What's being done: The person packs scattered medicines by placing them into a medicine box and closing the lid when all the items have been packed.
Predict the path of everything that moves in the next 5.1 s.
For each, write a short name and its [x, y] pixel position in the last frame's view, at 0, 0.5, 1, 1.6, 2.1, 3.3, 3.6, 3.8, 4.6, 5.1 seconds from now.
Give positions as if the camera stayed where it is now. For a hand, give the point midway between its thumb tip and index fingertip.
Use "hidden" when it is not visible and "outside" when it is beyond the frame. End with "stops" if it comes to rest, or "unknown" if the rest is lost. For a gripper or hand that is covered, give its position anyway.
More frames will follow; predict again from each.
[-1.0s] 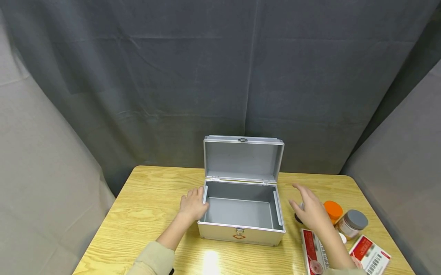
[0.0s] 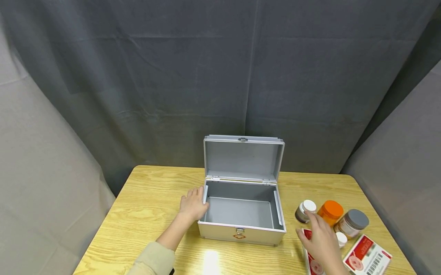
red and white medicine carton: [315, 254] [315, 254] [315, 254] [315, 254] [317, 250] [317, 251] [317, 250] [317, 250] [316, 248] [316, 244]
right hand: [305, 218] [310, 228] [315, 233] [315, 238] [314, 240] [319, 246] [319, 246] [320, 247] [318, 242] [319, 236]

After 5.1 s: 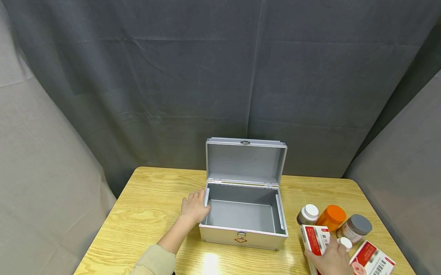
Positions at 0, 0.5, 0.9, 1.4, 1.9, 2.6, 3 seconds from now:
red and white medicine carton: [318, 249] [319, 244] [317, 235] [312, 225] [304, 214] [288, 204] [279, 202]
right hand: [321, 241] [322, 234] [321, 225] [316, 216] [306, 206] [291, 198] [283, 197]

